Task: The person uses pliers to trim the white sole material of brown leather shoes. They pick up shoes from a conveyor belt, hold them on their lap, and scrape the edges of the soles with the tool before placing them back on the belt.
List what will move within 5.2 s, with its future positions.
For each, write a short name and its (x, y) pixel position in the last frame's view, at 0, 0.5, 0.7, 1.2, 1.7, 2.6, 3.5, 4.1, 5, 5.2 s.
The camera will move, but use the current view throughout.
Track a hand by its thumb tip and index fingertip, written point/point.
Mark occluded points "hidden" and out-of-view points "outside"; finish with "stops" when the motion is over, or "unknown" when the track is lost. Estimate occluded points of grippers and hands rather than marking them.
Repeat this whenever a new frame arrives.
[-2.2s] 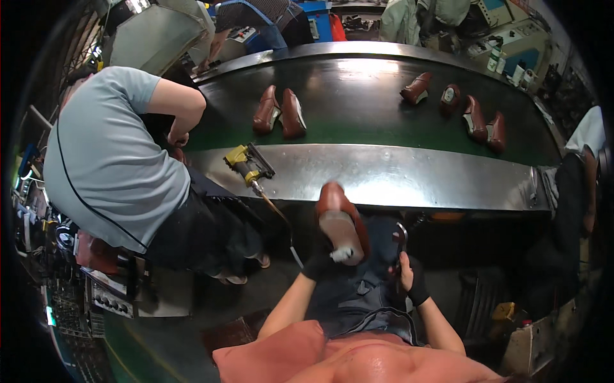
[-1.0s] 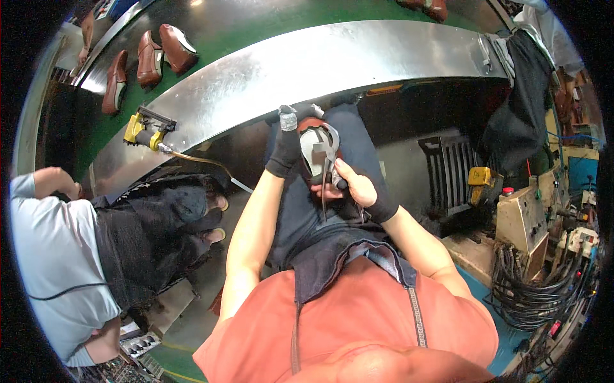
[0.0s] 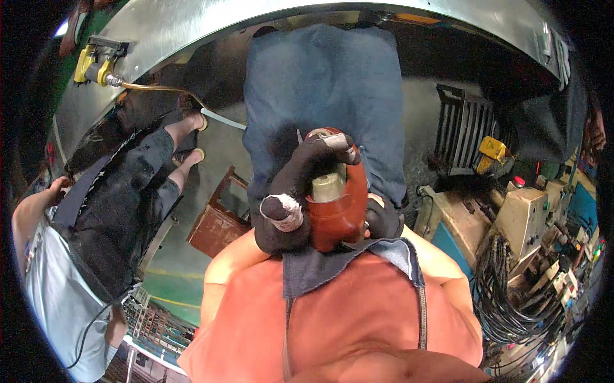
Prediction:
metal lasting pliers: (363, 122) (380, 94) (382, 82) (377, 107) (364, 121) (361, 159) (410, 142) (358, 122) (378, 106) (379, 112)
brown leather shoe with white sole: (336, 196) (343, 99) (340, 105) (350, 101) (352, 92) (354, 97) (355, 88) (343, 81) (341, 91) (345, 93)
left hand: (329, 184)/(342, 150) (340, 98)/(327, 71) (332, 107)/(323, 81) (335, 112)/(325, 79) (348, 134)/(337, 100) (350, 152)/(340, 124) (338, 102)/(323, 79) (339, 123)/(335, 93) (323, 92)/(337, 79) (342, 126)/(316, 90)
right hand: (352, 238)/(352, 216) (389, 110)/(372, 140) (393, 89)/(374, 112) (392, 120)/(402, 123) (378, 141)/(381, 140) (379, 180)/(389, 162) (420, 162)/(415, 167) (371, 135)/(385, 118) (392, 122)/(391, 122) (396, 132)/(405, 128)

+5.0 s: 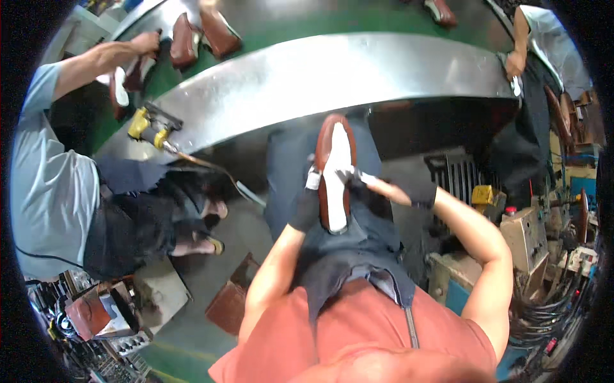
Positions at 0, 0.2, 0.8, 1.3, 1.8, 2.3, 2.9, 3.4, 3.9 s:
metal lasting pliers: (360, 177) (360, 180) (345, 192) (328, 209) (346, 168) (326, 208) (350, 158) (322, 253) (343, 135)
brown leather shoe with white sole: (335, 172) (337, 174) (324, 164) (321, 165) (334, 168) (328, 166) (335, 171) (321, 153) (248, 15)
left hand: (322, 174)/(331, 165) (338, 197)/(318, 174) (331, 192)/(306, 174) (322, 186)/(307, 167) (307, 162)/(324, 159) (318, 173)/(318, 161) (345, 192)/(336, 165) (307, 147)/(314, 144) (291, 30)/(269, 21)
right hand: (370, 185)/(372, 188) (372, 190)/(382, 189) (360, 196)/(368, 189) (338, 217)/(350, 213) (354, 177)/(371, 178) (343, 212)/(359, 196) (353, 167)/(367, 171) (409, 319)/(349, 263) (427, 202)/(376, 151)

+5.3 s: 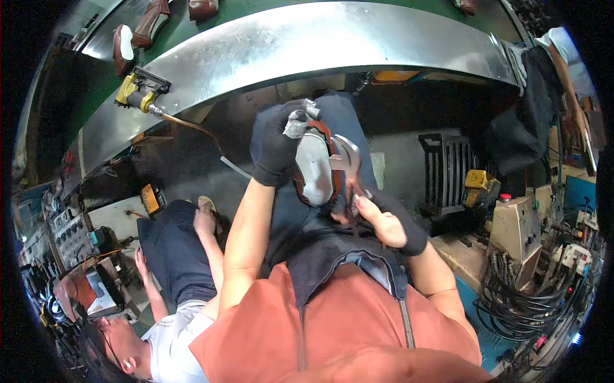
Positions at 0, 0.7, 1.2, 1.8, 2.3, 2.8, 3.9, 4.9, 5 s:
metal lasting pliers: (351, 172) (323, 184) (349, 262) (358, 250) (350, 123) (351, 118) (345, 125) (352, 180) (350, 194)
brown leather shoe with white sole: (315, 165) (316, 155) (328, 203) (327, 198) (320, 140) (322, 134) (320, 126) (318, 137) (316, 140)
left hand: (302, 117)/(314, 116) (297, 153)/(320, 141) (332, 193)/(337, 182) (296, 165)/(318, 161) (304, 141)/(296, 131) (318, 130)/(309, 122) (333, 139)/(310, 118) (336, 186)/(317, 159) (336, 188)/(314, 158)
right hand: (357, 198)/(342, 200) (323, 204)/(319, 197) (354, 269)/(346, 248) (355, 249)/(353, 229) (357, 120)/(350, 146) (357, 120)/(350, 143) (364, 133)/(380, 128) (356, 195)/(351, 190) (348, 195)/(346, 191)

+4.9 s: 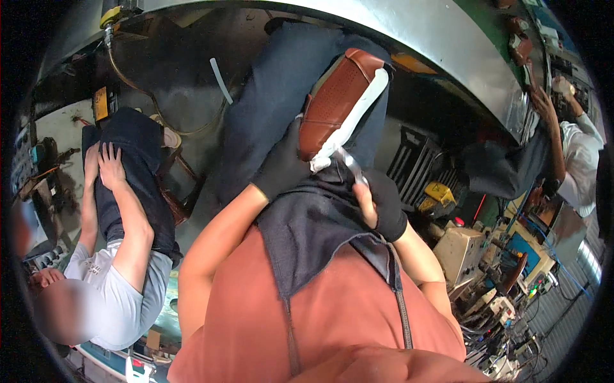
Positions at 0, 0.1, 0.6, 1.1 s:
metal lasting pliers: (353, 168) (344, 181) (383, 185) (383, 153)
brown leather shoe with white sole: (341, 107) (339, 110) (287, 132) (335, 97)
left hand: (326, 161)/(315, 122) (327, 165)/(313, 121) (254, 158)/(243, 100) (325, 105)/(309, 85)
right hand: (354, 187)/(346, 176) (343, 182)/(339, 174) (378, 200)/(376, 201) (385, 172)/(370, 181)

